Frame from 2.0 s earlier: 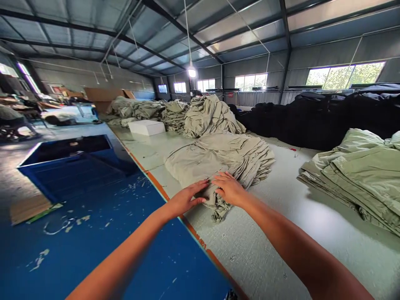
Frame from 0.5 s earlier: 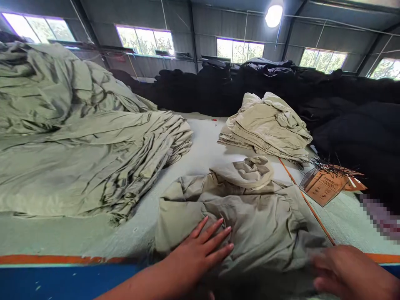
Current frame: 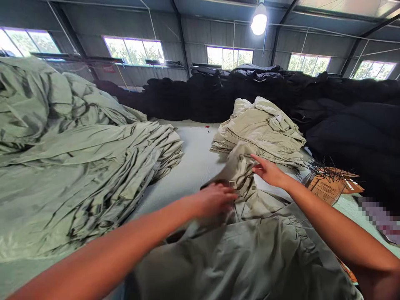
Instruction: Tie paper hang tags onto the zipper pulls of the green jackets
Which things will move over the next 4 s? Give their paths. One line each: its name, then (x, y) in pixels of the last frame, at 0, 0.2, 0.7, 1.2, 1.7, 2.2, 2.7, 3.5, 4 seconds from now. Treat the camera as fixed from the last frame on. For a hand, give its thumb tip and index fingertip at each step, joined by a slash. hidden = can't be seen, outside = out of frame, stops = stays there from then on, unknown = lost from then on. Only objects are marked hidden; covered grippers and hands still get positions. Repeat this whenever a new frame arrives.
green hooded jacket: (238, 242) (226, 232) (250, 223) (253, 196) stops
forest-print paper hang tag: hidden hidden hidden hidden hidden (323, 179) (326, 178) (254, 221) (237, 218)
left hand: (229, 206)/(236, 197) (211, 203)/(214, 185) (249, 216)/(258, 193) (301, 212)/(306, 190) (316, 214)/(323, 191) (317, 214)/(323, 191) (322, 186)/(324, 175) (252, 198)/(250, 206) (237, 192)/(236, 202)
right hand: (253, 171)/(247, 160) (259, 230)/(251, 202) (280, 233)/(270, 209) (335, 189)/(329, 189) (331, 183)/(334, 182) (329, 182)/(332, 183) (331, 176)/(333, 178) (252, 184)/(253, 179) (238, 192)/(238, 195)

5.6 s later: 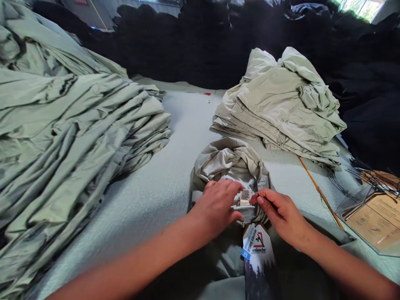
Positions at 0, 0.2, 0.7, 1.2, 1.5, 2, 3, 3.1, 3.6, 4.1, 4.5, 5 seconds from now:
green hooded jacket: (225, 254) (226, 252) (228, 256) (227, 257) (226, 259) (227, 259) (230, 259) (230, 260) (230, 263) (231, 272) stops
forest-print paper hang tag: (259, 265) (260, 263) (260, 263) (260, 270) (261, 272) (261, 274) (264, 277) stops
left hand: (238, 218)/(241, 193) (238, 214)/(236, 197) (239, 220)/(244, 226) (239, 217)/(242, 225) (241, 205)/(241, 209) (238, 213)/(240, 211) (250, 205)/(246, 207) (250, 205)/(246, 207) (250, 201)/(253, 203) (249, 194)/(250, 196) (253, 195)/(253, 198) (254, 195)/(247, 188)
right hand: (258, 199)/(254, 208) (256, 199)/(255, 209) (259, 199)/(256, 211) (253, 214)/(254, 226) (250, 217)/(254, 229) (250, 217)/(248, 227) (257, 207)/(257, 208) (256, 206)/(254, 202) (253, 204)/(248, 196) (258, 201)/(256, 193) (262, 201)/(259, 205) (253, 198)/(250, 194)

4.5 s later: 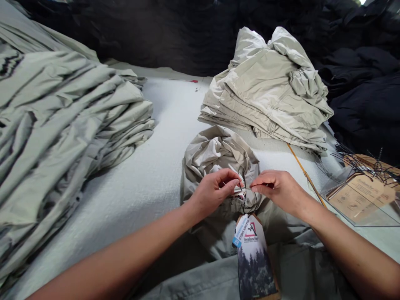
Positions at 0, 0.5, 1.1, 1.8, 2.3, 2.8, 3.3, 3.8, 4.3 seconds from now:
forest-print paper hang tag: (254, 257) (254, 257) (255, 257) (254, 257) (255, 255) (252, 247) (248, 226) stops
left hand: (242, 183)/(242, 185) (242, 182)/(236, 176) (247, 186)/(242, 184) (248, 187)/(245, 186) (247, 185)/(242, 184) (245, 180)/(245, 192) (244, 185)/(240, 191) (237, 187)/(235, 188) (238, 181)/(239, 180)
right hand: (252, 188)/(248, 192) (242, 185)/(239, 182) (244, 181)/(242, 179) (243, 183)/(239, 179) (245, 180)/(246, 180) (245, 183)/(242, 181) (241, 193)/(236, 194) (238, 193)/(236, 194) (242, 186)/(238, 189)

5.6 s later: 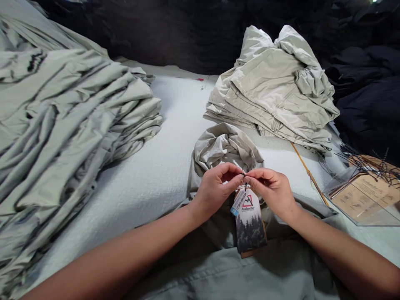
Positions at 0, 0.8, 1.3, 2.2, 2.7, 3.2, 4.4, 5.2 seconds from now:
forest-print paper hang tag: (250, 221) (250, 222) (251, 224) (249, 220) (249, 224) (250, 226) (250, 225) (246, 228)
left hand: (245, 177)/(242, 176) (244, 178)/(245, 177) (237, 174)/(237, 175) (247, 176)/(245, 174) (252, 181)/(249, 185) (249, 185)/(244, 189) (244, 183)/(240, 189) (248, 183)/(245, 185)

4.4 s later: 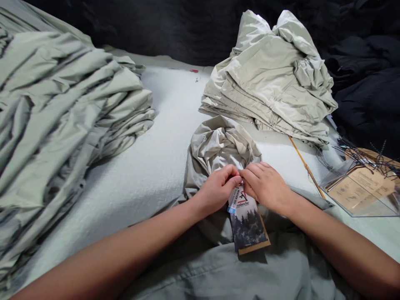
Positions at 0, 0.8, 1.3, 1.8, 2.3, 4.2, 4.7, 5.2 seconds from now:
green hooded jacket: (222, 243) (222, 243) (222, 243) (224, 254) (230, 250) (239, 215) (261, 116) (279, 74)
forest-print paper hang tag: (248, 220) (244, 223) (245, 217) (247, 218) (238, 178) hidden hidden hidden
left hand: (242, 178)/(237, 185) (245, 178)/(243, 181) (240, 172)/(241, 172) (211, 197)/(219, 193) (218, 221)/(216, 221) unknown
right hand: (241, 180)/(244, 182) (248, 175)/(243, 173) (245, 176)/(253, 180) (241, 198)/(252, 195) (244, 160)/(250, 161) (298, 214)/(299, 210) unknown

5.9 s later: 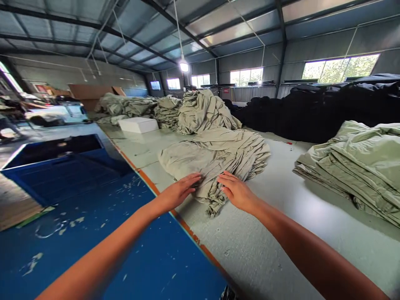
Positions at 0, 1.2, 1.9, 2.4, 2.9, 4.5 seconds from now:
green hooded jacket: (206, 157) outside outside outside outside (367, 276)
left hand: (195, 189)/(202, 179) (235, 261)/(246, 215) outside (321, 251)/(329, 227) (381, 289)/(395, 260) outside

